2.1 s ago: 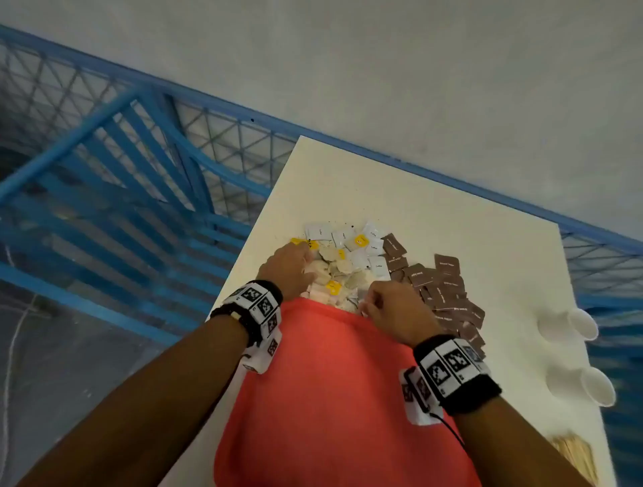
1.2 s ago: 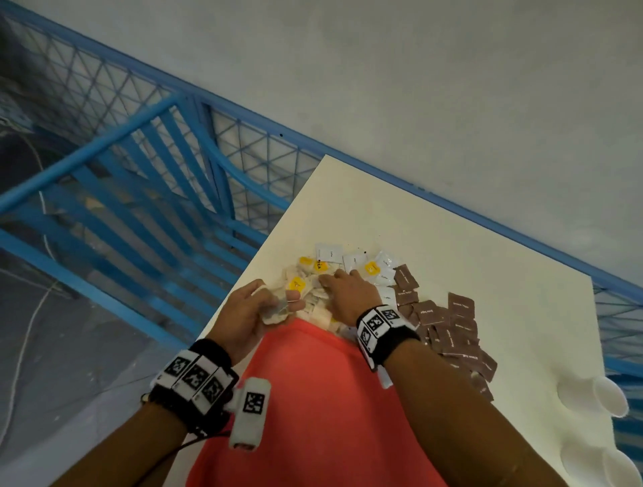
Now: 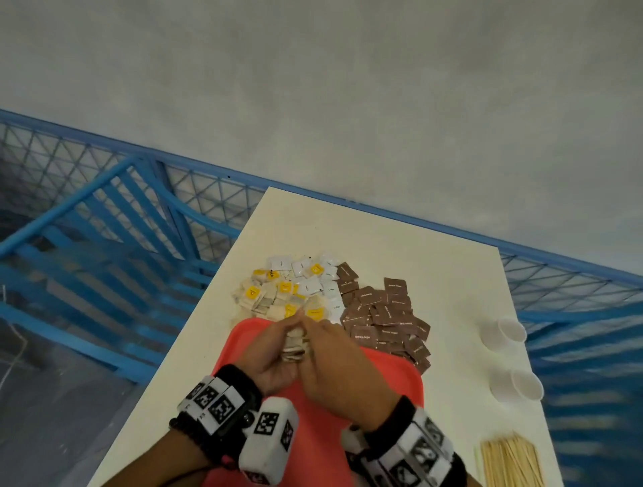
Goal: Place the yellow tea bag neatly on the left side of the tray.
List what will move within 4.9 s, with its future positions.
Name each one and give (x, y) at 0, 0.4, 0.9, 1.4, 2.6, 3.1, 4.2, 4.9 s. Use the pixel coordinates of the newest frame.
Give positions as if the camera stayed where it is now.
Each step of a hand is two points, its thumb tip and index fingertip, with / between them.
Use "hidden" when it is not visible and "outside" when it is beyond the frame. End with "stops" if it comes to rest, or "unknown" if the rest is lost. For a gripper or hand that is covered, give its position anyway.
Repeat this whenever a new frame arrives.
bunch of tea bags: (294, 343) (300, 347) (269, 372) (245, 307) (168, 372) (189, 360) (268, 349) (186, 388)
tea bag with yellow tag: (315, 311) (332, 321) (351, 304) (291, 303) (244, 333) stops
plain beige tea bag: hidden (317, 357) (317, 357) (317, 357) (317, 357) hidden (309, 351) (270, 354)
left hand: (309, 310)/(327, 330) (320, 325)/(319, 318) (298, 332)/(300, 349) (282, 304)/(278, 309) (200, 362)/(196, 377) (223, 345)/(207, 378) (304, 353)/(303, 366) (219, 375)/(215, 389)
right hand: (305, 357)/(292, 324) (344, 344)/(330, 302) (358, 303)/(353, 300) (292, 318)/(294, 309) (250, 333)/(261, 337) (305, 351)/(301, 356) (312, 354)/(308, 348) (273, 354)/(278, 368)

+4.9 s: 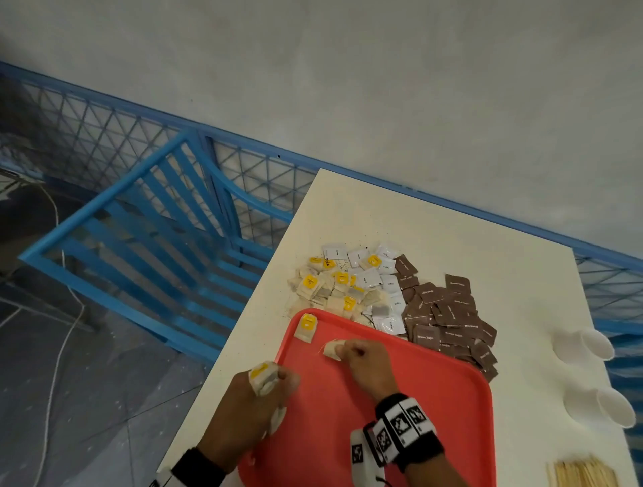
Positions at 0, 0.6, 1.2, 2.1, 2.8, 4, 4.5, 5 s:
bunch of tea bags: (266, 385) (234, 381) (308, 386) (375, 379) (333, 370) (270, 390) (262, 382) (297, 395)
plain beige tea bag: (334, 349) (323, 334) stops
tea bag with yellow tag: hidden hidden hidden (424, 379) (367, 380) (342, 338) stops
tea bag with yellow printed tag: hidden hidden hidden (378, 388) (331, 368) (269, 390) (257, 364) (297, 376)
left hand: (298, 374)/(295, 389) (262, 371)/(264, 386) (319, 333)/(339, 351) (426, 382)/(412, 386) (368, 374)/(370, 375) (302, 381)/(297, 400) (283, 342)/(296, 367) (329, 359)/(315, 395)
right hand: (338, 350)/(348, 368) (324, 334)/(331, 342) (336, 388)/(322, 385) (454, 404)/(423, 377) (391, 397)/(391, 399) (346, 343)/(347, 352) (344, 339)/(355, 346) (343, 477)/(354, 437)

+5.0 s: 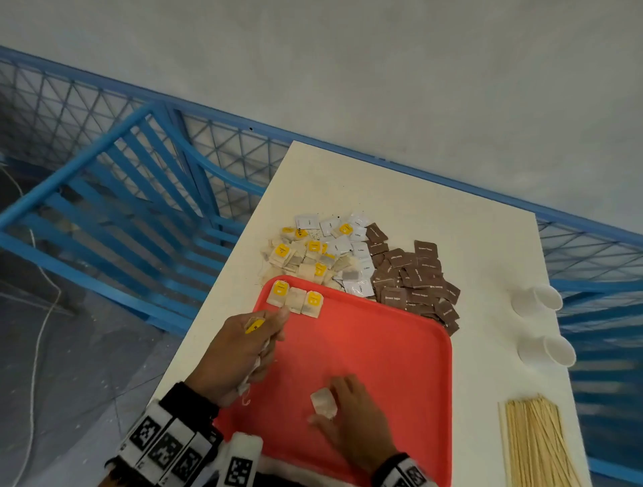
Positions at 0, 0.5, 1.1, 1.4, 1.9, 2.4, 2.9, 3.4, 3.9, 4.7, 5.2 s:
bunch of tea bags: (255, 341) (294, 371) (328, 349) (329, 334) (300, 318) (251, 310) (177, 347) (178, 348) (268, 350) (352, 283) (311, 279)
tea bag with yellow tag: (323, 403) (338, 397) (360, 346) (375, 311) (345, 297) (304, 296) (274, 316) (265, 307) hidden hidden hidden
tea bag with yellow printed tag: (255, 325) (292, 370) (323, 345) (323, 332) (299, 315) (254, 310) (181, 349) (189, 339) (273, 328) (400, 273) (368, 263)
left hand: (285, 309)/(272, 341) (329, 368)/(310, 382) (372, 345)/(371, 356) (383, 351)/(350, 331) (346, 314)/(342, 307) (289, 303)/(285, 310) (212, 335)/(209, 346) (186, 297)/(215, 322) (257, 278)/(302, 301) (403, 270)/(395, 281) (361, 273)/(354, 282)
right hand: (310, 421)/(322, 388) (353, 391)/(347, 390) (382, 350)/(376, 343) (403, 318)/(399, 318) (363, 300)/(363, 301) (301, 306)/(299, 307) (270, 319)/(277, 326) (252, 302)/(267, 311) (271, 332)/(286, 333) (422, 285)/(421, 274) (385, 278)/(379, 280)

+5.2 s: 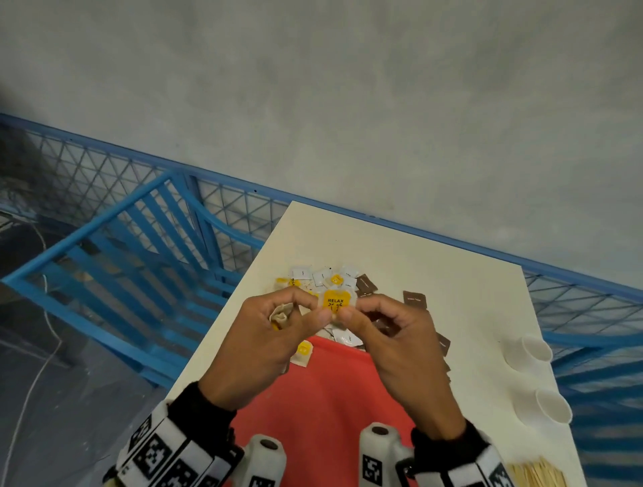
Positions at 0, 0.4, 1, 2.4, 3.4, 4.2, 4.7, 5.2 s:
bunch of tea bags: (281, 315) (241, 314) (187, 370) (250, 396) (286, 445) (321, 347) (307, 349) (267, 363)
tea bag with yellow printed tag: (337, 304) (292, 304) (290, 371) hidden (277, 362) stops
tea bag with green tag: hidden hidden hidden (306, 433) (363, 345) (353, 344) (337, 336) (296, 351)
left hand: (324, 311)/(320, 319) (283, 302)/(279, 314) (222, 352)/(224, 367) (276, 332)/(292, 349) (326, 372)/(324, 399) (359, 353)/(346, 369) (342, 349)/(340, 355) (296, 349)/(295, 375)
right hand: (344, 315)/(341, 318) (305, 317)/(302, 319) (291, 377)/(302, 390) (298, 414)/(285, 416) (398, 330)/(372, 311) (423, 298)/(413, 282) (359, 340)/(359, 334) (303, 348)/(310, 341)

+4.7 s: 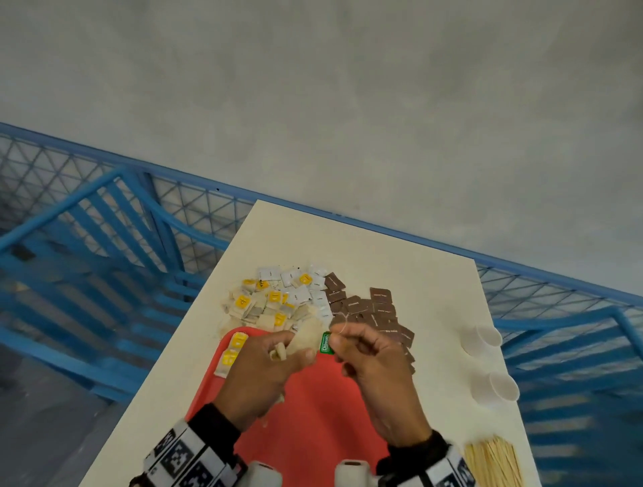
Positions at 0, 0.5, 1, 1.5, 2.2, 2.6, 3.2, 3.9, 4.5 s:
bunch of tea bags: (278, 352) (237, 370) (190, 411) (159, 408) (287, 419) (326, 420) (313, 400) (301, 411) (283, 421)
tea bag with green tag: (308, 337) (267, 356) (270, 377) (257, 374) (264, 373) (264, 373) (264, 373) (264, 373) hidden
tea bag with yellow tag: hidden hidden hidden hidden (299, 396) (348, 386) (337, 365) (358, 353) (340, 343)
left hand: (314, 351)/(312, 357) (267, 354)/(266, 381) (222, 397)/(224, 419) (166, 348)/(196, 372) (291, 347)/(327, 387) (334, 356)/(351, 408) (343, 382)/(340, 398) (328, 377)/(339, 379) (325, 356)/(327, 363)
right hand: (331, 341)/(330, 334) (274, 351)/(281, 344) (275, 375)/(274, 380) (264, 362)/(276, 365) (308, 383)/(316, 389) (352, 379)/(351, 384) (348, 358)/(343, 353) (368, 349)/(353, 336) (350, 332)/(347, 320)

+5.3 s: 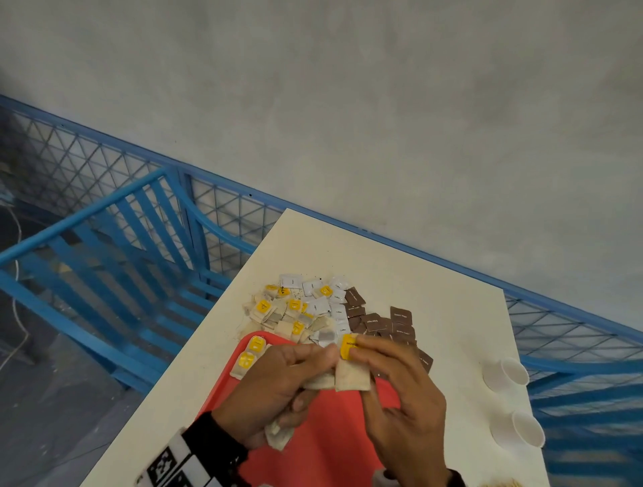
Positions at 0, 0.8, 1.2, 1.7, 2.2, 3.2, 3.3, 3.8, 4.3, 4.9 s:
bunch of tea bags: (281, 430) (311, 346) (305, 341) (305, 346) (254, 342) (234, 325) (211, 328) (152, 353) (148, 353) (254, 366)
tea bag with yellow tag: (351, 367) (363, 358) (351, 358) (355, 352) (300, 337) (281, 334) (292, 335) (238, 385) (235, 381) hidden
left hand: (336, 349)/(343, 377) (355, 351)/(353, 337) (347, 341)/(346, 344) (350, 343)/(347, 340) (293, 336)/(297, 341) (270, 322)/(269, 330) (246, 324)/(249, 329) (184, 344)/(182, 352) (176, 351)/(180, 352) (274, 373)/(280, 330)
right hand: (365, 366)/(355, 354) (372, 353)/(369, 351) (368, 359)/(364, 339) (364, 353)/(361, 353) (310, 352)/(309, 334) (283, 338)/(283, 334) (295, 339)/(294, 338) (242, 389)/(246, 395) (234, 380)/(242, 390) (268, 359)/(269, 361)

